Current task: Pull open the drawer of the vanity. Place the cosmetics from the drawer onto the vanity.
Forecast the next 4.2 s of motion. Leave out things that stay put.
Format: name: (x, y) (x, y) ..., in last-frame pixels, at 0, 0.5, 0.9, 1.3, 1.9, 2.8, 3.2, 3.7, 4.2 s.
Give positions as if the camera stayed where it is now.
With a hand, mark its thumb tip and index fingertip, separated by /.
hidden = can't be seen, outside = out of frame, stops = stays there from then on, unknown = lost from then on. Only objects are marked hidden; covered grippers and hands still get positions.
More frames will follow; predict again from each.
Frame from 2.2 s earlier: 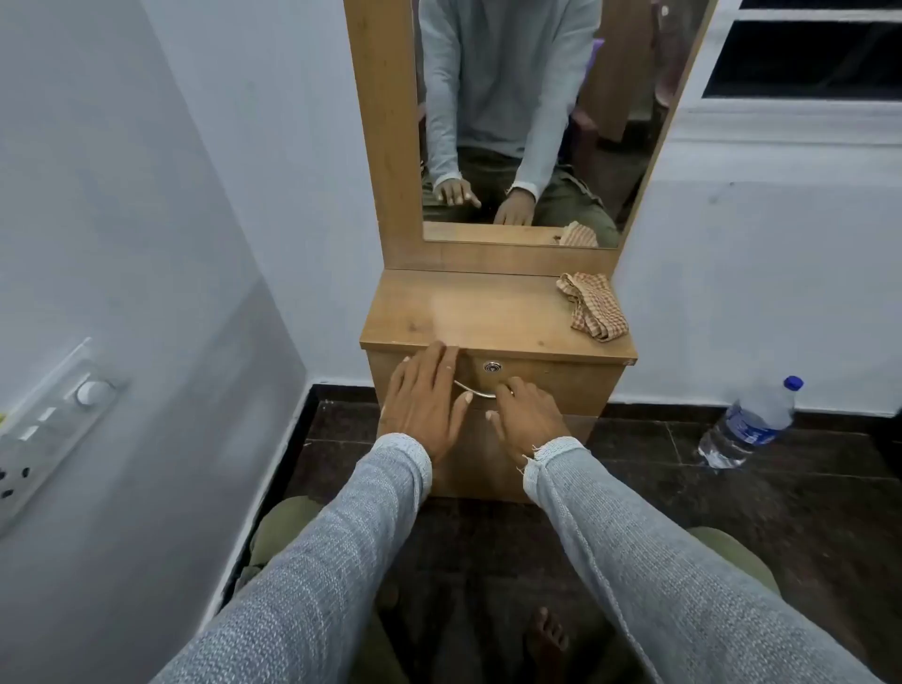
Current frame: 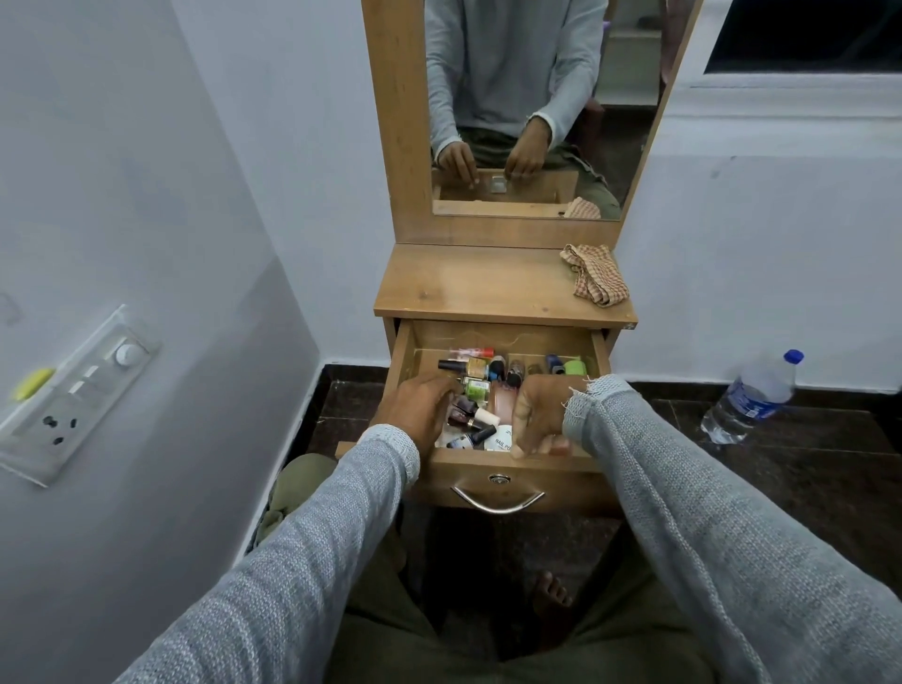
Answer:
green nail polish with black cap: (471, 388) (471, 388) (471, 388) (471, 388) (456, 376) (432, 385) (433, 384) (432, 300) (437, 250)
yellow-orange nail polish with black cap: (468, 367) (468, 367) (468, 367) (468, 367) (468, 367) (468, 367) (466, 336) (463, 293) (462, 249)

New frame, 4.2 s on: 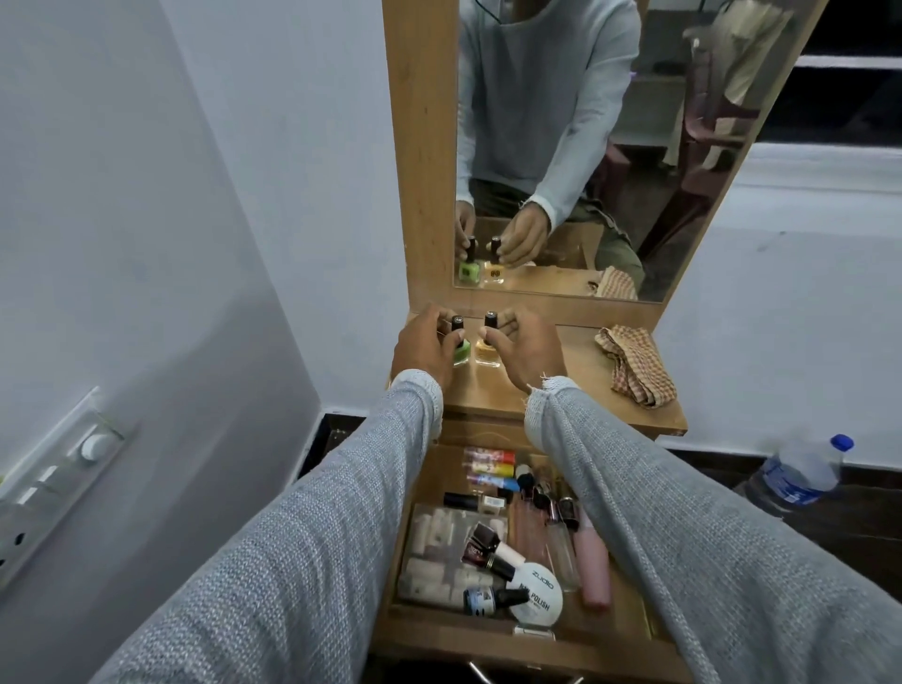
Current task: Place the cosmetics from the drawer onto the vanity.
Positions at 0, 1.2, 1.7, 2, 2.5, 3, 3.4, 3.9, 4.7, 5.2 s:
green nail polish with black cap: (459, 343) (452, 311) stops
yellow-orange nail polish with black cap: (488, 340) (472, 310) stops
beige nail polish with black cap: (481, 503) (481, 503) (481, 503) (481, 503) (481, 503) (488, 488) (471, 478) (469, 486) (496, 372) (501, 361)
small silvery glitter bottle with dark cap: (524, 475) (524, 475) (524, 475) (524, 475) hidden hidden hidden (525, 478) (527, 369) (519, 359)
left hand: (459, 332)/(455, 323) (457, 322)/(443, 322) (457, 335)/(444, 326) (456, 374)/(454, 356) (444, 482)/(457, 463) (452, 474)/(452, 460) (464, 472)/(462, 465) (462, 476)/(462, 464) (493, 358)/(492, 340) (502, 348)/(502, 331)
right hand: (480, 331)/(490, 333) (465, 331)/(478, 321) (466, 343)/(479, 324) (486, 365)/(504, 338) (494, 486)/(484, 478) (498, 494)/(489, 486) (491, 487)/(484, 471) (512, 497)/(513, 464) (524, 367)/(531, 342) (515, 351)/(518, 335)

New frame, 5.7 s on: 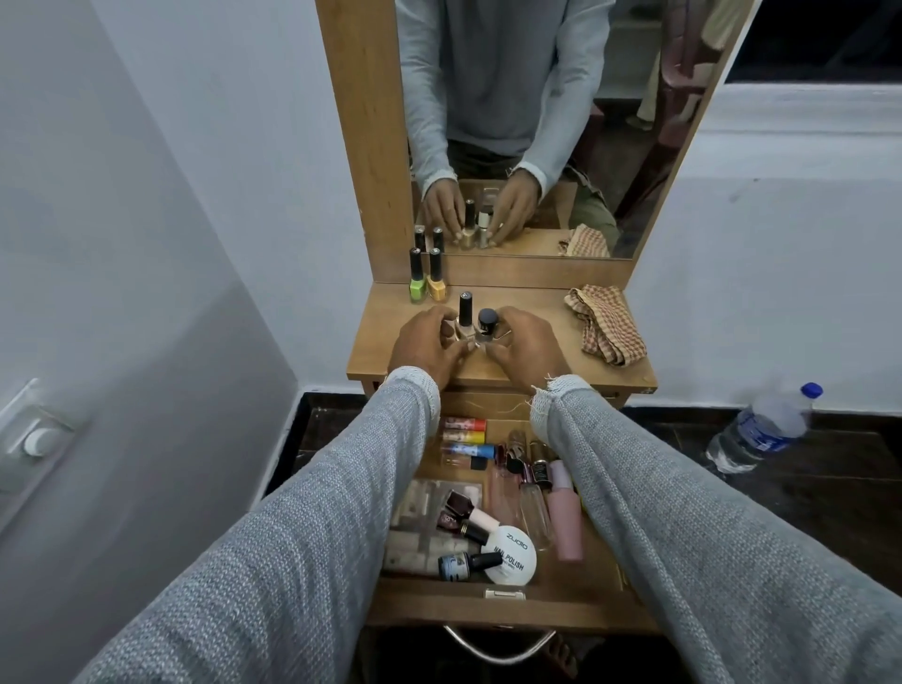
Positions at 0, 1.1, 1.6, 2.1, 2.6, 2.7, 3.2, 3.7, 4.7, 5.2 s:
beige nail polish with black cap: (465, 320) (455, 286) stops
small silvery glitter bottle with dark cap: (486, 327) (469, 283) stops
small pinkish glitter bottle with dark cap: (516, 448) (516, 448) (516, 448) (516, 448) (511, 437) (501, 435) (468, 437) (466, 439) (465, 402) (480, 325)
small bronze glitter bottle with dark cap: (538, 461) (538, 461) (538, 461) (538, 461) (538, 461) (538, 461) (538, 461) (539, 468) (521, 371) (516, 331)
left hand: (471, 344)/(457, 317) (456, 301)/(449, 300) (466, 347)/(472, 339) (474, 455)/(485, 449) (490, 461)/(490, 433) (492, 461)/(492, 433) (482, 445)/(476, 432) (481, 449)/(473, 432) (485, 405)/(472, 389) (497, 331)/(479, 317)
right hand: (487, 347)/(488, 324) (467, 303)/(470, 303) (499, 343)/(499, 337) (507, 474)/(514, 444) (512, 437)/(510, 425) (497, 441)/(495, 425) (528, 426)/(519, 426) (550, 477)/(523, 455) (510, 386)/(510, 374) (505, 340)/(516, 338)

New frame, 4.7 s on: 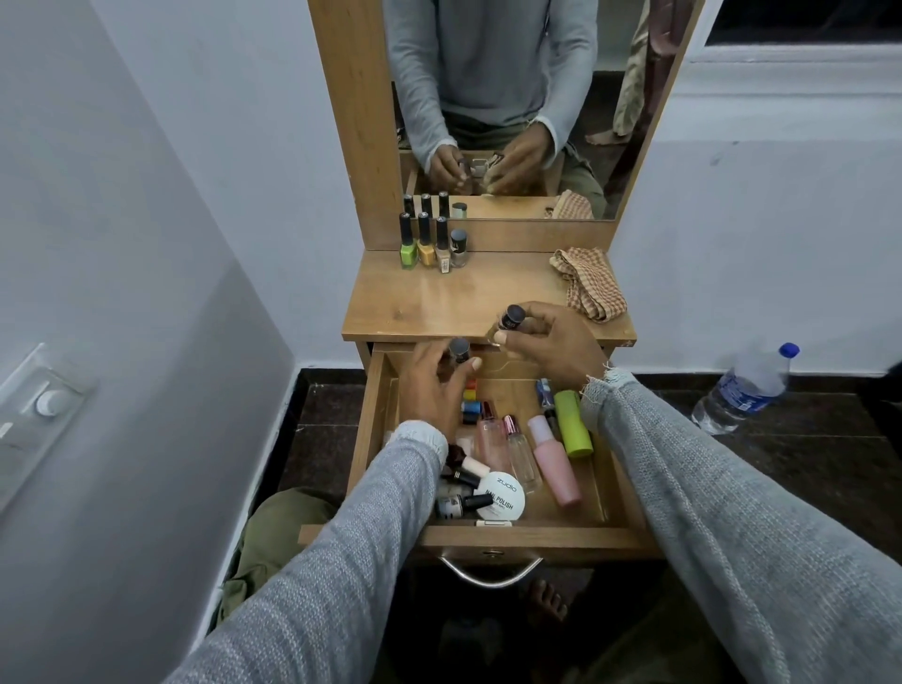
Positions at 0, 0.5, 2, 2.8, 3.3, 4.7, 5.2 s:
small pinkish glitter bottle with dark cap: (455, 357) (468, 287) (467, 252) stops
small bronze glitter bottle with dark cap: (507, 324) (503, 289) (481, 242) stops
pink bottle with white cap: (554, 463) (554, 463) (554, 463) (554, 463) (551, 460) (485, 396) (478, 393)
left hand: (474, 358)/(462, 345) (484, 290)/(468, 278) (469, 266)/(461, 268) (488, 356)/(499, 349) (477, 417)/(483, 408) (487, 403)/(472, 398) (481, 401)/(464, 393)
right hand: (497, 339)/(498, 329) (493, 298)/(503, 297) (480, 259)/(485, 257) (532, 338)/(535, 338) (544, 426)/(541, 407) (503, 374)/(510, 354) (511, 466)/(503, 415)

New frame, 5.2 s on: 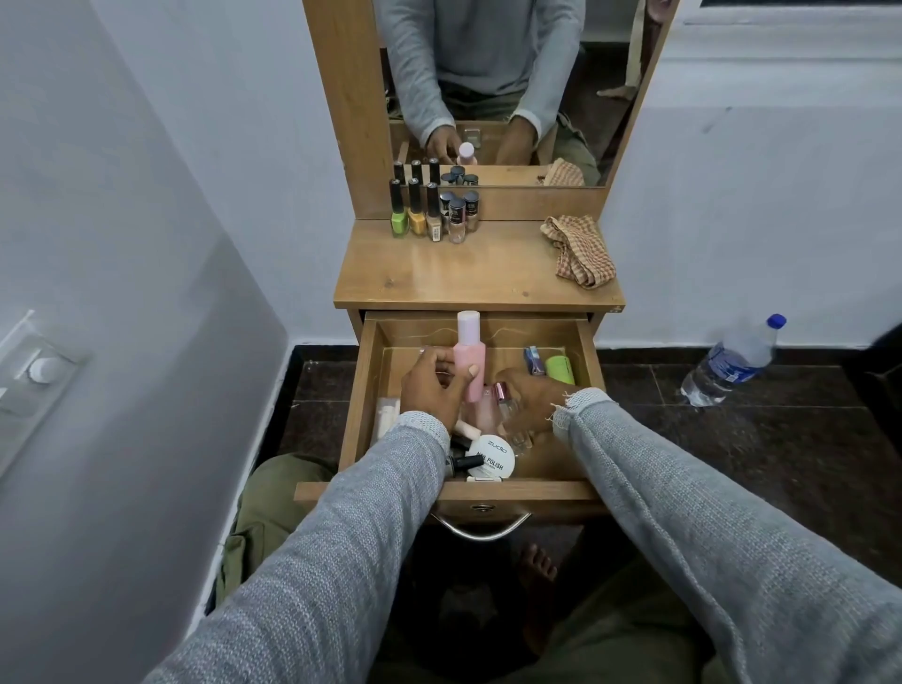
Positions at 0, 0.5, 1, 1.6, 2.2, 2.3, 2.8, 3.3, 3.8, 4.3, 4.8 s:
pink bottle with white cap: (469, 358) (465, 334) (457, 251) (474, 235) (479, 218) (481, 212) (484, 196) stops
clear perfume bottle with rose-gold cap: (512, 416) (517, 368) (509, 253) (499, 246) (500, 233) (502, 225) (502, 204) stops
lime-green cylindrical bottle: (561, 374) (561, 374) (561, 374) (561, 374) (561, 374) (561, 374) (561, 374) (561, 374) (561, 374) (558, 393) (543, 397)
left hand: (472, 366)/(456, 359) (470, 346)/(453, 339) (466, 265)/(443, 260) (484, 260)/(461, 250) (484, 253)/(469, 246) (486, 247)/(471, 241) (481, 231)/(475, 233) (481, 233)/(474, 233) (494, 273)/(495, 265) (481, 381)/(487, 372) (480, 391)/(490, 375)
right hand: (501, 429)/(495, 381) (515, 378)/(501, 325) (506, 269)/(518, 208) (492, 266)/(514, 201) (491, 258)/(506, 234) (493, 251)/(509, 229) (494, 232)/(509, 216) (495, 233)/(511, 217) (520, 258)/(526, 250) (559, 392)/(542, 356) (534, 405)/(539, 357)

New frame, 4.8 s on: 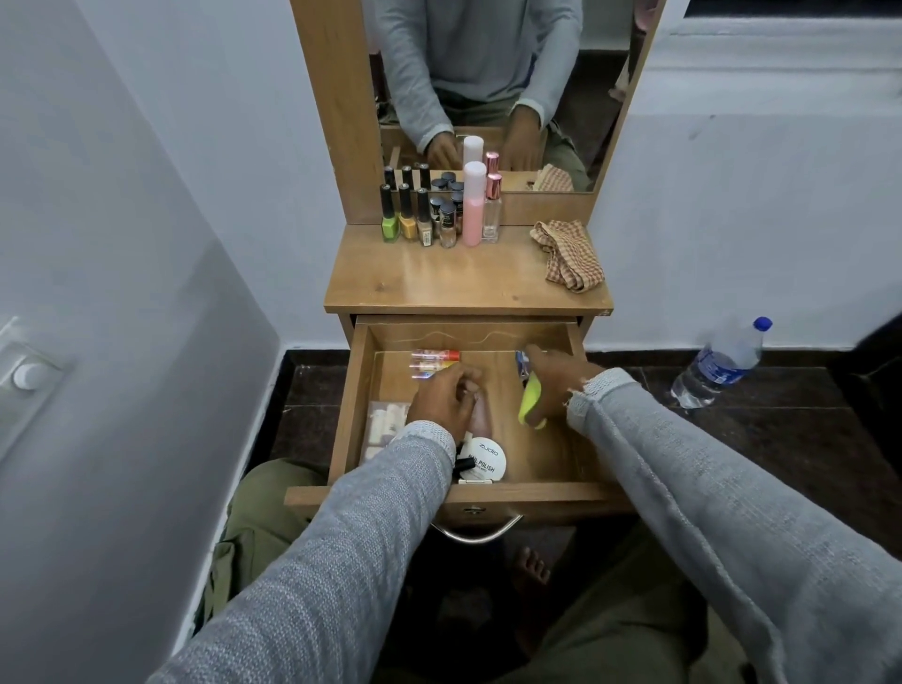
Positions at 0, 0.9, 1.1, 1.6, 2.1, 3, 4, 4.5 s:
lime-green cylindrical bottle: (533, 401) (448, 355) (441, 355) (442, 356) (443, 357) (427, 251) (430, 249) (419, 229)
pink perfume bottle with rose-gold cap: (478, 410) (478, 410) (472, 410) (473, 405) (493, 397) (466, 255) (455, 248) (444, 229)
left hand: (471, 395)/(480, 379) (461, 354)/(443, 354) (456, 352)/(436, 355) (456, 353)/(435, 356) (457, 354)/(435, 352) (442, 252)/(416, 242) (442, 277)/(419, 261) (431, 256)/(411, 246)
right hand: (524, 408)/(529, 360) (487, 389)/(488, 366) (463, 419)/(462, 379) (457, 414)/(461, 366) (479, 407)/(476, 364) (460, 274)/(466, 208) (460, 276)/(466, 248) (452, 259)/(458, 240)

